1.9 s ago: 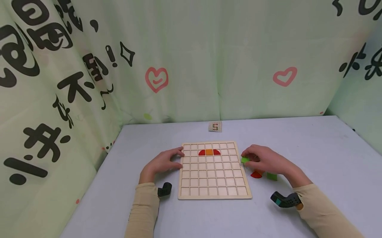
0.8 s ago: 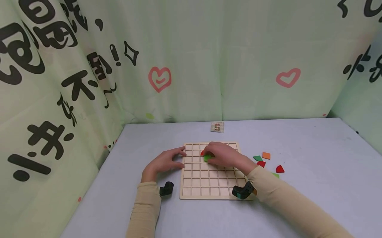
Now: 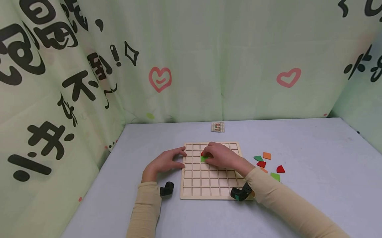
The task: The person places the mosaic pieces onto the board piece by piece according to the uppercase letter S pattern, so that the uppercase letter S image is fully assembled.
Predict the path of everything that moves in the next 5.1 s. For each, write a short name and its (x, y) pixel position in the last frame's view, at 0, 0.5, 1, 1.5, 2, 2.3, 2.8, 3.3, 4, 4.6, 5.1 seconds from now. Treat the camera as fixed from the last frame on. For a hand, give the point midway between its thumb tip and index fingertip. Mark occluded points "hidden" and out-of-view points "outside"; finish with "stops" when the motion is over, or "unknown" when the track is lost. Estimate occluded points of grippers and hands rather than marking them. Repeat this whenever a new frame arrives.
dark green quarter-circle tile: (258, 158) (258, 158) (258, 158) (258, 158) (258, 158) (256, 158) (253, 157) (252, 157) (251, 156) stops
right hand: (209, 158) (209, 158) (218, 158) (251, 158) (263, 159) (260, 158) (258, 158) (257, 159) (256, 153) (254, 159) (252, 159)

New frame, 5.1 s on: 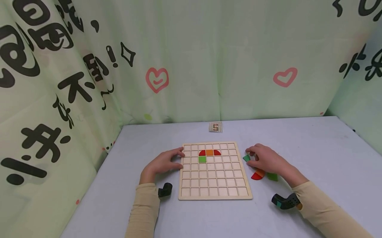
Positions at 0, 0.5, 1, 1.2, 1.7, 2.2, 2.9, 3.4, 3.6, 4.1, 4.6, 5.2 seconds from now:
dark green quarter-circle tile: (247, 158) (247, 156) (249, 155) (246, 158) (245, 159) (231, 158) (204, 166) stops
right hand: (250, 159) (251, 156) (252, 156) (249, 158) (248, 158) (235, 158) (209, 166) (207, 166) (208, 165) (208, 165) (208, 165) (234, 153)

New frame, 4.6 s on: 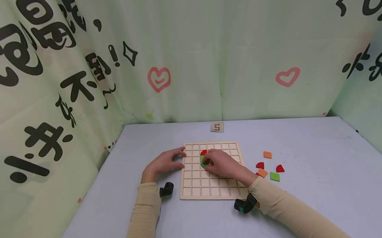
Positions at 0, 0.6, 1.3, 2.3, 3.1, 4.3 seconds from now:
orange square tile: (267, 155) (267, 155) (268, 155) (270, 164) (269, 160) (237, 163)
right hand: (209, 165) (236, 153) (269, 149) (268, 158) (269, 160) (239, 163)

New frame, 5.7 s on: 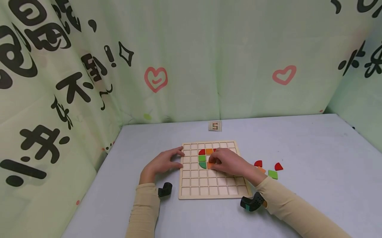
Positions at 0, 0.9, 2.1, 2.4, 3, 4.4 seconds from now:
right hand: (215, 164) (232, 156) (263, 162) (263, 162) (262, 165) (258, 163)

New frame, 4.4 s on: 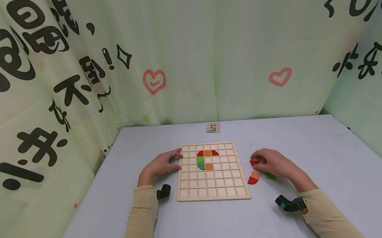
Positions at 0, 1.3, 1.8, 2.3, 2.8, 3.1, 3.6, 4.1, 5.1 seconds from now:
red quarter-circle tile: (254, 163) (220, 165) (217, 166) stops
right hand: (256, 164) (224, 165) (222, 165) (221, 165) (221, 165) (221, 166) (230, 163) (265, 168) (267, 173)

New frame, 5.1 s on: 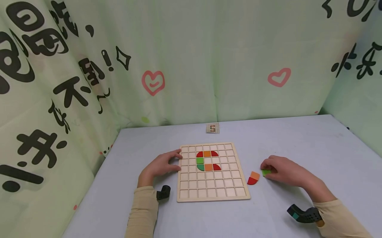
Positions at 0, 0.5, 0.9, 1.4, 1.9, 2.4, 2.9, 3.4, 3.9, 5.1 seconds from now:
light green square tile: (267, 173) (263, 168) (263, 169) (261, 166) (246, 166) (230, 171) (220, 173) stops
right hand: (266, 173) (265, 170) (265, 170) (262, 168) (248, 167) (232, 171) (224, 172) (223, 174) (224, 173) (256, 163)

